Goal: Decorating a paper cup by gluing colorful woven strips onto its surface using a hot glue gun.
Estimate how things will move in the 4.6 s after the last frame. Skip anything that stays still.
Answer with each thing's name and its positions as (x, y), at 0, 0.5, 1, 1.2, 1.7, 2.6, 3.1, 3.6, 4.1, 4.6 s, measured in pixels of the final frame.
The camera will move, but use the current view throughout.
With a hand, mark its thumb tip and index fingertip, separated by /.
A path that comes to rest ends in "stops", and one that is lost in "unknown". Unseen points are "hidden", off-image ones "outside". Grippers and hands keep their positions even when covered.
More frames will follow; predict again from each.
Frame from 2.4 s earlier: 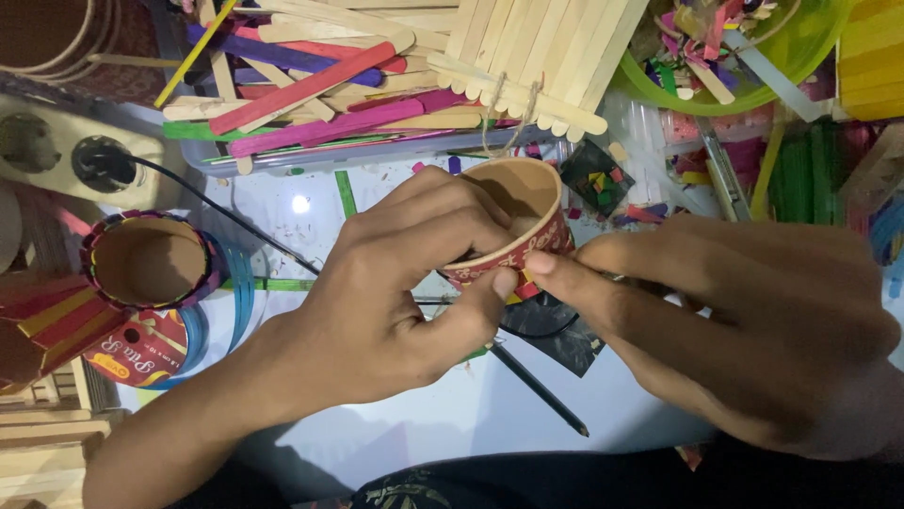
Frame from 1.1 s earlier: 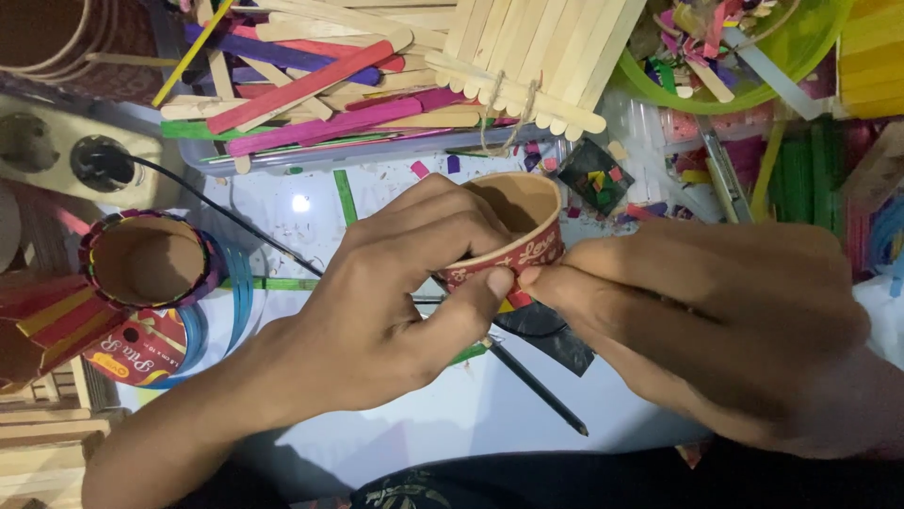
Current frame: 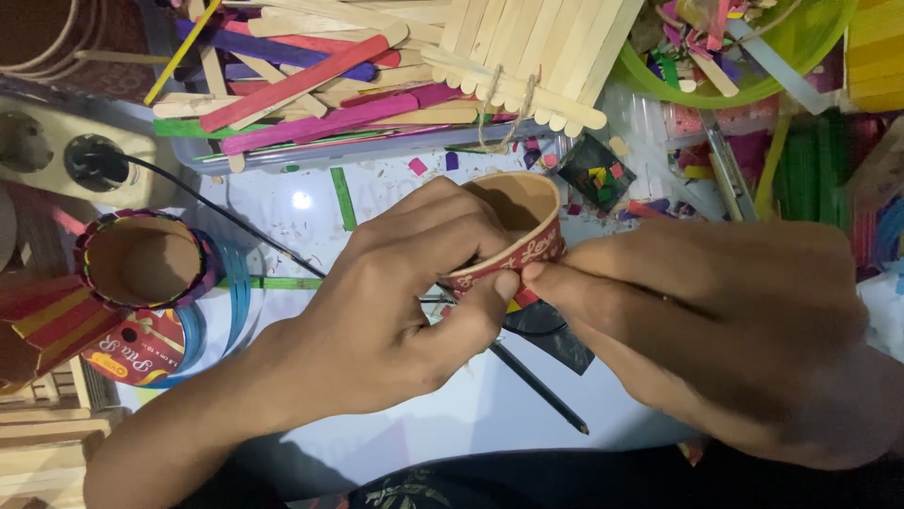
red printed paper cup: (504, 238) (517, 262) (513, 262) (501, 266) (467, 249) (366, 206) (403, 209) (442, 230) (454, 222) (455, 220)
black hot glue gun: (537, 317) (537, 317) (537, 317) (537, 317) (537, 317) (589, 240) (650, 325) (637, 305) (634, 309) (628, 308)
left hand: (508, 273)/(501, 289) (522, 312)/(505, 309) (535, 322)/(509, 313) (520, 327)/(493, 313) (481, 318)/(437, 299) (339, 211)/(314, 270) (395, 229)/(369, 247) (431, 260)/(433, 261) (446, 265)/(450, 262) (448, 261)/(446, 262)
right hand: (564, 289)/(546, 284) (588, 312)/(550, 284) (549, 315)/(550, 310) (631, 327)/(614, 302) (555, 298)/(568, 205) (578, 301)/(585, 252) (631, 395)/(577, 337) (641, 354)/(598, 242) (631, 349)/(604, 250) (618, 327)/(588, 258)

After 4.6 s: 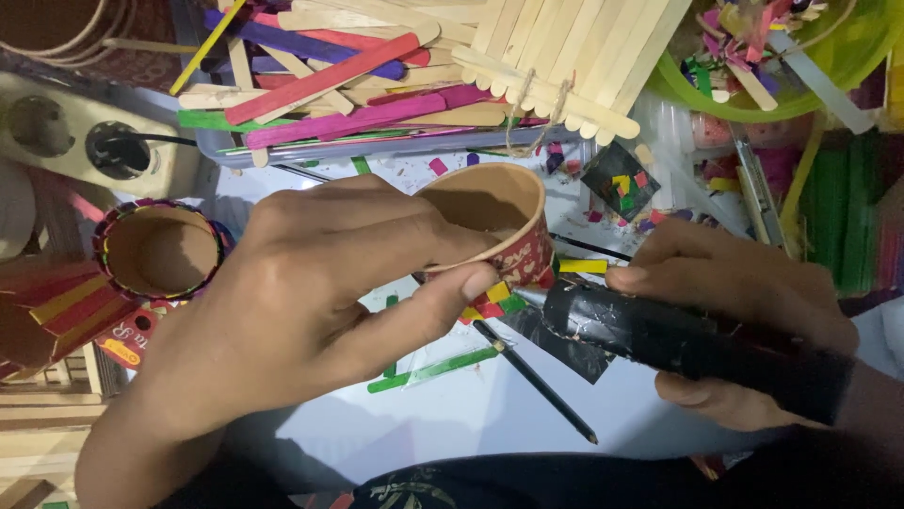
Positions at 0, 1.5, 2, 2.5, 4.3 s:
black hot glue gun: (681, 342) (706, 353) (706, 344) (694, 339) (681, 342)
right hand: (644, 345)/(615, 273) (713, 328)/(725, 402) (712, 326)/(723, 395) (666, 354)/(643, 282) (696, 360)/(625, 306)

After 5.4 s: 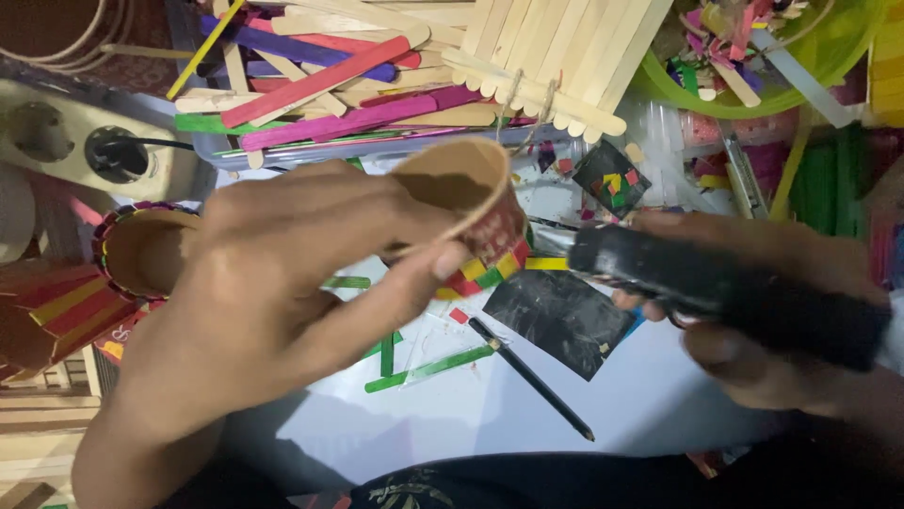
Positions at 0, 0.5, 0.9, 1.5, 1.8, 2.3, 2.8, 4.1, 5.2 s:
red printed paper cup: (460, 215) (393, 130) (400, 139) (437, 164) (452, 198) (454, 227) (456, 234) (476, 234) (472, 232)
black hot glue gun: (713, 290) (593, 252) (534, 258) (565, 252) stops
left hand: (451, 247)/(436, 258) (361, 132)/(363, 151) (369, 148)/(370, 165) (449, 240)/(414, 193) (453, 277)/(454, 175) (419, 286)/(495, 157) (423, 287)/(495, 186) (443, 300)/(508, 186) (440, 291)/(500, 178)
right hand: (700, 309)/(647, 221) (603, 283)/(560, 285) (512, 300)/(534, 206) (645, 208)/(643, 182) (639, 201)/(636, 178) (657, 192)/(642, 182) (666, 202)/(645, 169) (647, 199)/(628, 168) (648, 204)/(635, 193)

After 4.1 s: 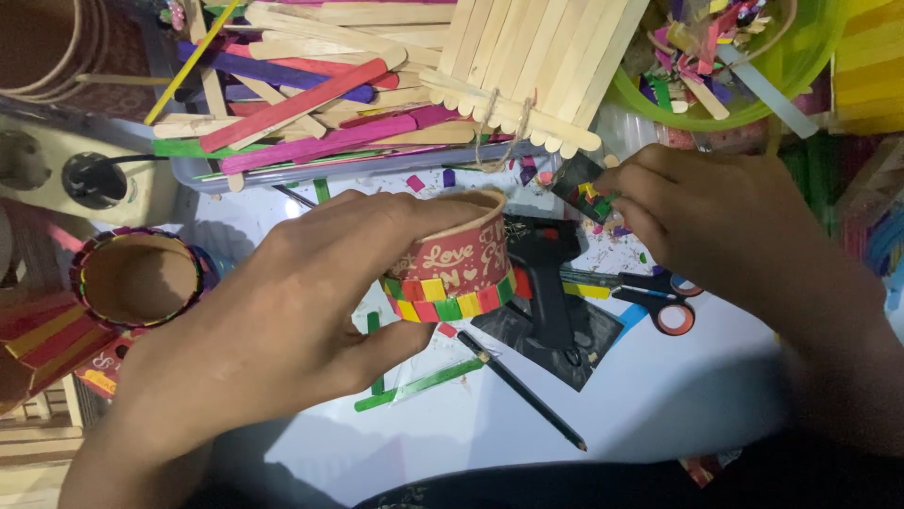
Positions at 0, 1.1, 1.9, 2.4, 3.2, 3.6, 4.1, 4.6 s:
red printed paper cup: (449, 257) (445, 256) (478, 256) (506, 253) (509, 279) (505, 284) (503, 271) (510, 275)
small green craft stick piece: hidden hidden hidden (569, 312) (539, 317) (536, 310) hidden hidden
left hand: (420, 323)/(478, 211) (416, 314)/(470, 203) (444, 319)/(510, 216) (482, 317)/(536, 202) (493, 338)/(549, 207) (527, 351)/(547, 222) (526, 319)/(516, 274) (505, 325)/(524, 276)
right hand: (623, 212)/(603, 182) (624, 216)/(611, 206) (627, 286)/(618, 267) (576, 318)/(595, 301) (566, 325)/(562, 316) (562, 322)/(552, 300) (555, 341)/(541, 304) (560, 342)/(552, 304)

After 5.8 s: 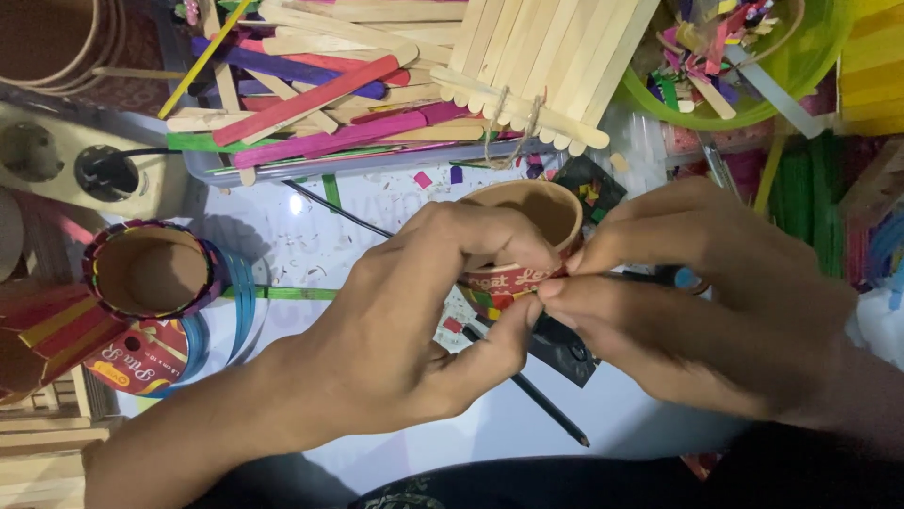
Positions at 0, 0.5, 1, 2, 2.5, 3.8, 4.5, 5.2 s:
red printed paper cup: (518, 247) (516, 253) (522, 265) (516, 248) (514, 243) (512, 245) (511, 243) (528, 227)
small green craft stick piece: hidden hidden (545, 303) (536, 275) hidden (548, 302) (545, 295) (541, 287)
left hand: (531, 304)/(531, 261) (497, 286)/(540, 272) (511, 281)/(532, 262) (493, 264)/(494, 264) (491, 270)/(493, 264) (503, 291)/(507, 294) (511, 280)/(442, 307) (520, 298)/(472, 274)
right hand: (559, 312)/(550, 296) (559, 292)/(558, 292) (573, 328)/(547, 301) (543, 307)/(545, 290) (538, 287)/(535, 283) (572, 313)/(569, 288) (549, 298)/(559, 282) (581, 319)/(552, 286)

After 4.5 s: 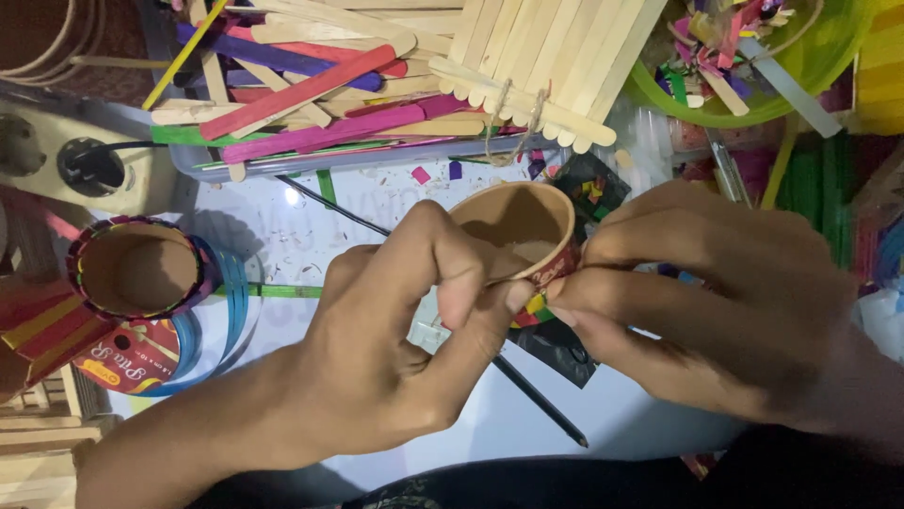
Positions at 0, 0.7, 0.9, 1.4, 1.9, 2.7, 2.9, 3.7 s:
red printed paper cup: (514, 247) (533, 231) (527, 220) (454, 196) (466, 202) (434, 208) (430, 226) (435, 244)
black hot glue gun: (557, 335) (557, 335) (557, 335) (557, 335) (557, 273) (743, 383) (724, 354) (616, 340)
small green craft stick piece: (549, 302) (545, 295) (539, 288) (466, 276) (462, 287) (434, 248) (440, 265) (454, 285)
left hand: (515, 289)/(441, 318) (524, 307)/(474, 282) (516, 300)/(463, 286) (458, 277)/(396, 272) (426, 303)/(383, 283) (400, 263)/(390, 209) (395, 262)/(392, 204) (404, 278)/(397, 246)
right hand: (553, 303)/(564, 288) (587, 327)/(557, 293) (609, 330)/(566, 285) (593, 325)/(616, 240) (541, 321)/(608, 274) (722, 361)/(703, 307) (697, 440)/(630, 351) (648, 352)/(643, 268)

